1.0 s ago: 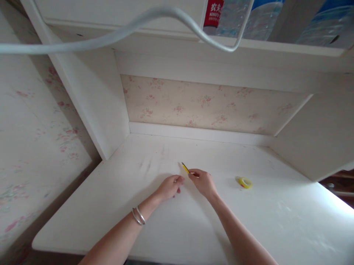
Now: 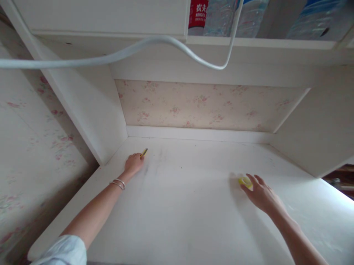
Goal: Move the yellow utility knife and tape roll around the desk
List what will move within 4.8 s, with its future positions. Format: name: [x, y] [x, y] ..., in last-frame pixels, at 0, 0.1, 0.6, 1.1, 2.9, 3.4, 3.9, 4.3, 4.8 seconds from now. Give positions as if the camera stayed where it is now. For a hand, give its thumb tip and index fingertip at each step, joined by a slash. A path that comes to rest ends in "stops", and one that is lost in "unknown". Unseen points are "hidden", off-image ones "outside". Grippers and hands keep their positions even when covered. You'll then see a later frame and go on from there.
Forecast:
yellow utility knife: [143, 155] [142, 154] [141, 155] [138, 157] [138, 157] [138, 157] [138, 157] [141, 154] [139, 147]
yellow tape roll: [246, 181] [245, 183] [221, 176] [177, 180] hidden [133, 148] stops
yellow tape roll: [245, 183] [245, 184] [220, 178] [177, 183] [146, 146] stops
left hand: [144, 156]/[143, 157] [142, 156]/[141, 157] [140, 156]/[137, 157] [181, 176]/[185, 178] [140, 146]/[141, 146] [157, 161]/[158, 161] [154, 162]/[156, 159] [148, 166]/[149, 159] [146, 156]/[147, 153]
right hand: [243, 183]/[246, 175] [243, 184]/[243, 179] [220, 180]/[222, 172] [178, 187]/[179, 175] [173, 199]/[170, 194] [173, 199]/[170, 195] stops

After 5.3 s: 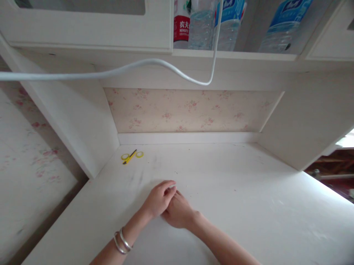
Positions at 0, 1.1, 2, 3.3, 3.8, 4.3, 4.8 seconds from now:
left hand: [174, 187]/[177, 182] [179, 199]/[185, 197] stops

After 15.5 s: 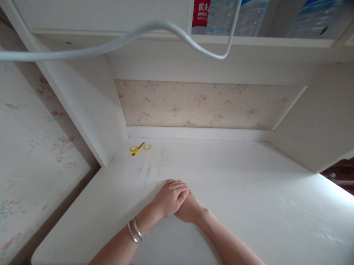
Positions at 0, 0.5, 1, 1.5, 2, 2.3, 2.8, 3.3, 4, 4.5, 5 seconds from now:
yellow utility knife: [138, 149] [138, 149] [142, 148] [145, 148] [169, 170] [170, 177] [170, 179] [174, 182] stops
yellow tape roll: [134, 148] [134, 148] [135, 149] [138, 149] [161, 171] [163, 172] [167, 173] [168, 177] [182, 179] [184, 179] [185, 181]
yellow tape roll: [147, 146] [147, 146] [151, 147] [151, 148] [176, 172] [179, 174] [181, 178] [183, 181] [183, 182] [185, 181] [185, 183]
left hand: [187, 191]/[192, 190] [186, 190]/[190, 188] [152, 149]/[152, 146] [150, 152]/[149, 149] [177, 175]/[175, 172] [166, 171]/[169, 167] [165, 178]/[167, 170] [170, 182]/[171, 172] [182, 186]/[181, 170] [172, 176]/[173, 174] [175, 179]/[170, 186]

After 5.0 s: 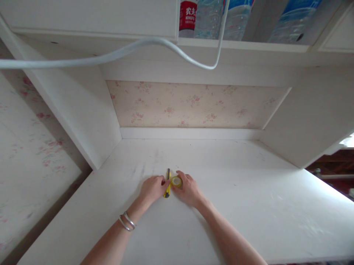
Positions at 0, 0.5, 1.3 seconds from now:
yellow tape roll: [177, 181] [216, 169] [219, 172]
yellow tape roll: [177, 183] [216, 172] [218, 174]
right hand: [175, 186]/[176, 173] [214, 171]/[218, 163] [216, 174]/[221, 167]

